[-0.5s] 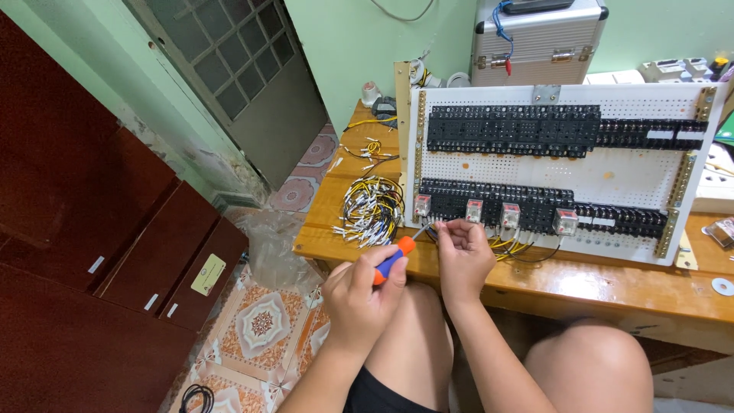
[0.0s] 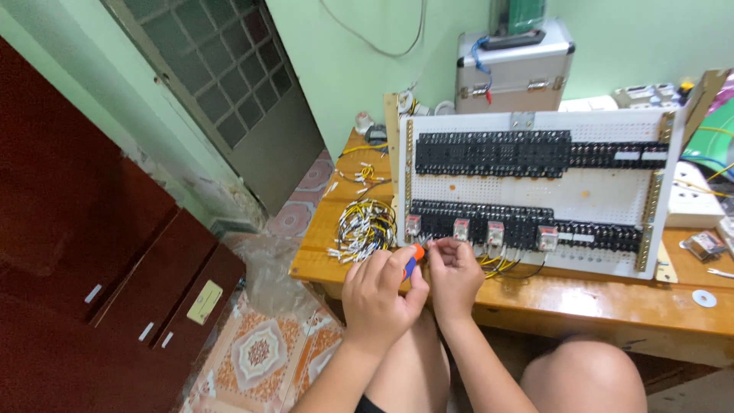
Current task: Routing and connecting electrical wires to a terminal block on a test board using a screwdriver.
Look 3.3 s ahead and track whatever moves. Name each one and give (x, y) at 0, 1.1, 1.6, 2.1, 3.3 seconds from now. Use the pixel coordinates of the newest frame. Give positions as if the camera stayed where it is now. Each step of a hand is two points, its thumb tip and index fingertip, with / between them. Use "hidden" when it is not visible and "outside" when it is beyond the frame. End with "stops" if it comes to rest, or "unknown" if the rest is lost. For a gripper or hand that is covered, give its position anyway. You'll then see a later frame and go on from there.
orange and blue screwdriver: (411, 263) (401, 254) (400, 252) (411, 246) (408, 246)
left hand: (413, 269)/(411, 251) (409, 261)/(398, 231) (419, 262)/(434, 228) (424, 258)/(413, 207) (420, 253)/(413, 230)

